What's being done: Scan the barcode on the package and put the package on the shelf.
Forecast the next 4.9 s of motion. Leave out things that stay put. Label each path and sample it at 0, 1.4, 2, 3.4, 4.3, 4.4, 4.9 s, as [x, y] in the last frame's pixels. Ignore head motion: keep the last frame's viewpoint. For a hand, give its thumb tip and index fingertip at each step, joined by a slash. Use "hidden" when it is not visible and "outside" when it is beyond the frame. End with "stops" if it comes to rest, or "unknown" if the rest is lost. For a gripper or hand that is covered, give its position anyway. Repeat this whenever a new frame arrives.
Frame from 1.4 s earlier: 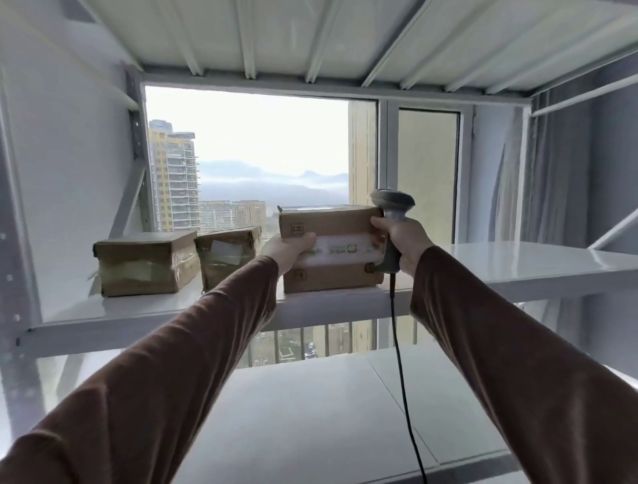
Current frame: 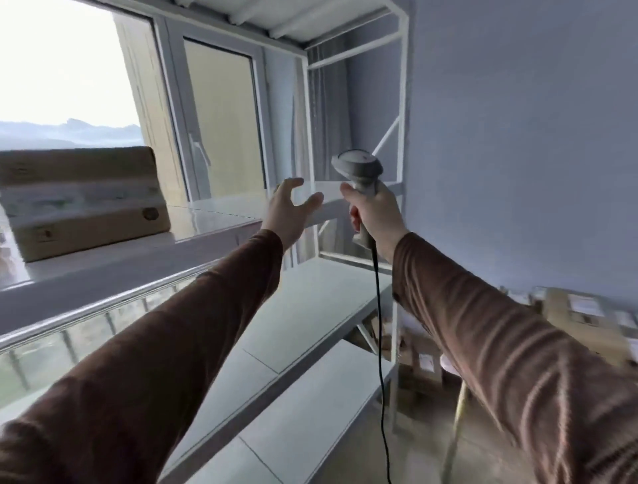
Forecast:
gray corded barcode scanner: [361, 185] outside outside outside outside outside outside
left hand: [320, 195]/[304, 184] outside outside/[623, 358] outside outside outside outside
right hand: [342, 187]/[348, 193] outside outside outside outside outside outside

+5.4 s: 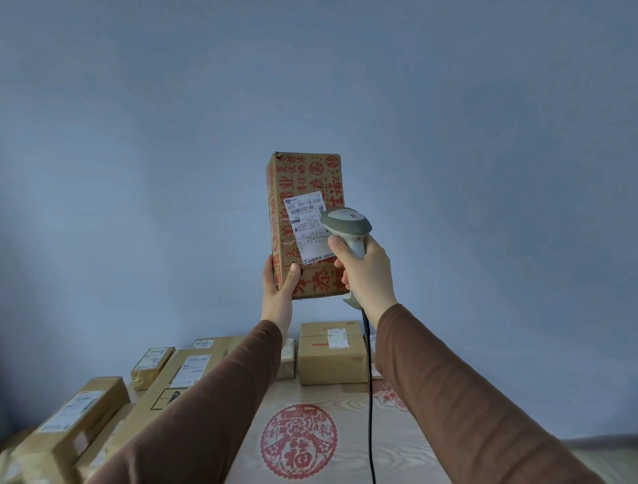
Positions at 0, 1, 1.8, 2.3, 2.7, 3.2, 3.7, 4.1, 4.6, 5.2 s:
gray corded barcode scanner: [350, 237] outside hidden hidden hidden hidden hidden outside [131, 333] [204, 380]
cardboard box with red printed characters: [308, 225] outside hidden hidden hidden hidden hidden hidden hidden hidden
left hand: [297, 264]/[277, 253] outside unknown
right hand: [335, 234]/[339, 240] outside unknown

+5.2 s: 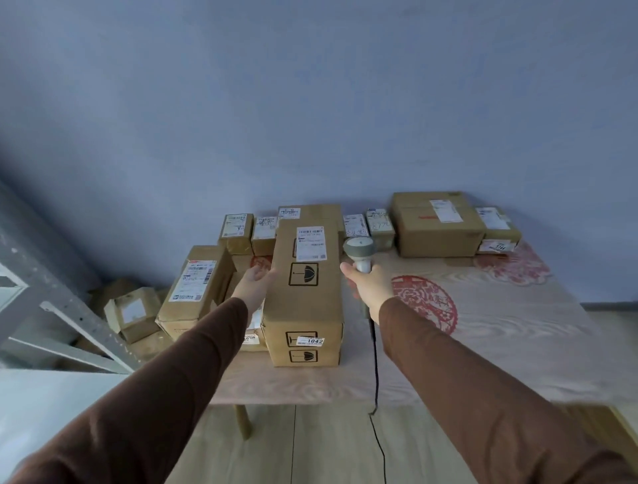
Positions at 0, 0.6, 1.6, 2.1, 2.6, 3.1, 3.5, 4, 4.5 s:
gray corded barcode scanner: [361, 258] [359, 269] [635, 181] outside outside outside hidden hidden hidden
large cardboard box with umbrella symbols: [305, 289] [312, 289] [469, 168] [558, 48] outside outside outside outside outside
left hand: [279, 265]/[260, 266] [293, 262]/[283, 265] [464, 197]/[461, 184] [580, 88]/[564, 156] outside outside outside outside outside
right hand: [341, 264]/[349, 271] [342, 274]/[344, 275] [599, 188]/[593, 181] outside outside outside unknown

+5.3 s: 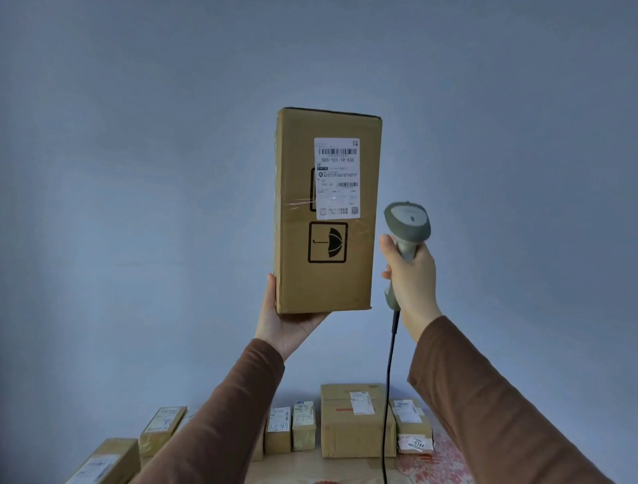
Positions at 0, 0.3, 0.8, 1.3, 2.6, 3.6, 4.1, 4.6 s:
gray corded barcode scanner: [407, 239] [386, 281] [334, 276] [54, 273] outside outside outside [153, 395]
large cardboard box with umbrella symbols: [327, 212] [322, 201] [266, 189] outside hidden outside outside hidden
left hand: [278, 271]/[315, 276] [271, 266]/[310, 273] [209, 248]/[209, 250] outside unknown
right hand: [386, 233]/[387, 239] [364, 276]/[367, 271] [305, 275]/[313, 267] outside/[20, 265] outside outside outside [132, 405]/[142, 399]

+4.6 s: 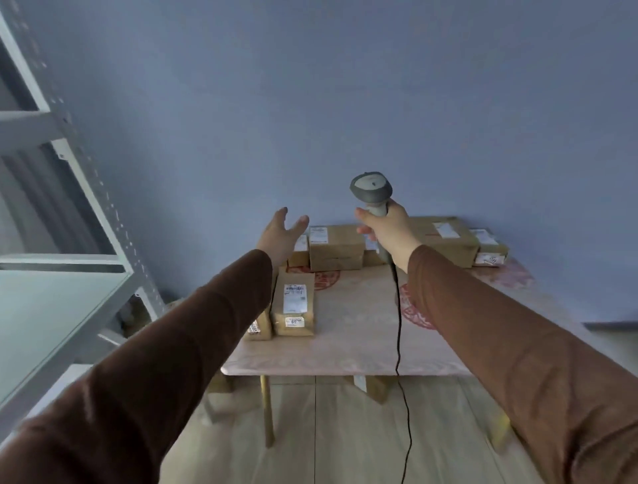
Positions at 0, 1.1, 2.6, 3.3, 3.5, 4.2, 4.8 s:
gray corded barcode scanner: [375, 202] [328, 292] [478, 137] [483, 131] [483, 131] [414, 108] [124, 1]
small flat cardboard box: [294, 302] [296, 308] [418, 135] [432, 120] [433, 119] [345, 87] outside
left hand: [306, 215]/[286, 208] [293, 293]/[274, 291] [418, 141]/[395, 144] [433, 127]/[401, 132] [433, 125]/[401, 131] [327, 102]/[321, 108] outside
right hand: [356, 210]/[363, 206] [315, 293]/[320, 296] [472, 131]/[463, 139] [475, 124]/[467, 133] [476, 122]/[467, 130] [397, 106]/[397, 109] outside

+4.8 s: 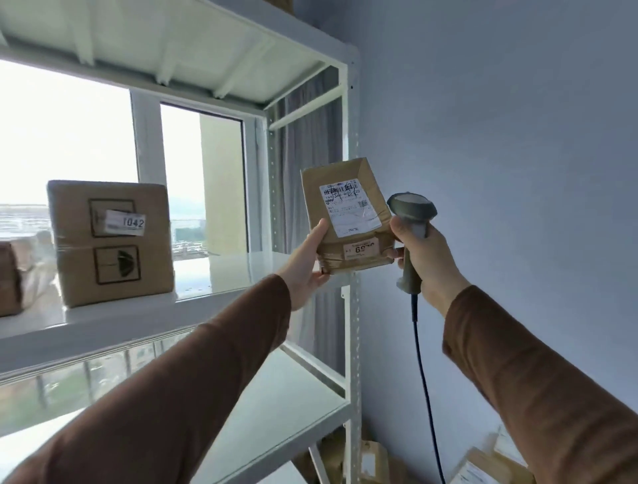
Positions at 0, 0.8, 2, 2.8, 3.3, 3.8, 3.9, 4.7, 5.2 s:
gray corded barcode scanner: [413, 226] [261, 239] [318, 250] [541, 483] outside outside outside outside outside
small flat cardboard box: [348, 216] [220, 239] [204, 257] hidden hidden hidden hidden hidden hidden
narrow cardboard box with red-marked label: outside outside outside outside outside [523, 460] [552, 438] outside outside
left hand: [326, 223]/[340, 232] [213, 224]/[212, 244] [277, 241]/[257, 230] [449, 427]/[435, 419] [438, 483]/outside [496, 458]/[506, 457] [515, 427]/[530, 433] outside outside
right hand: [394, 214]/[392, 221] [243, 226]/[242, 238] [301, 240]/[303, 249] outside outside outside [561, 467]/[574, 469] outside outside

